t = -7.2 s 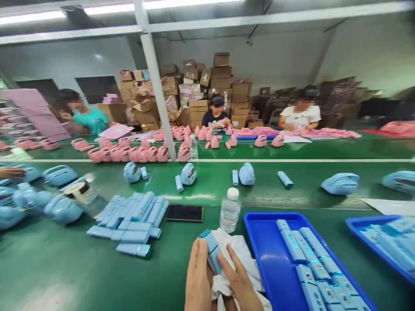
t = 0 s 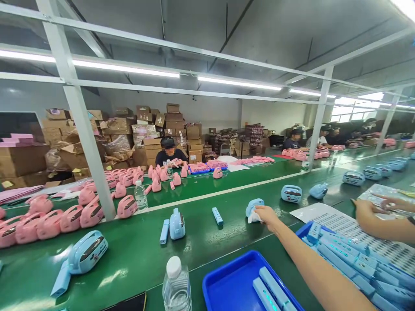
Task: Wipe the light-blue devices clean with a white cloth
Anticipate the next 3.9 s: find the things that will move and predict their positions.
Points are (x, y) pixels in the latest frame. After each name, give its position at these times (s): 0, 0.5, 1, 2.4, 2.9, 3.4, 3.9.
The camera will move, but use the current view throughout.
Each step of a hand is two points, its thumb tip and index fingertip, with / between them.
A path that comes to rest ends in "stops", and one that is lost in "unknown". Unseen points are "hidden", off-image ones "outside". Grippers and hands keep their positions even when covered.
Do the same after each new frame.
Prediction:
white wiping cloth: (254, 216) (253, 216) outside outside outside outside outside
light-blue Mickey speaker with handle: (255, 209) (252, 213) outside outside outside outside outside
right hand: (250, 203)/(252, 207) (249, 205)/(253, 212) outside outside outside outside outside

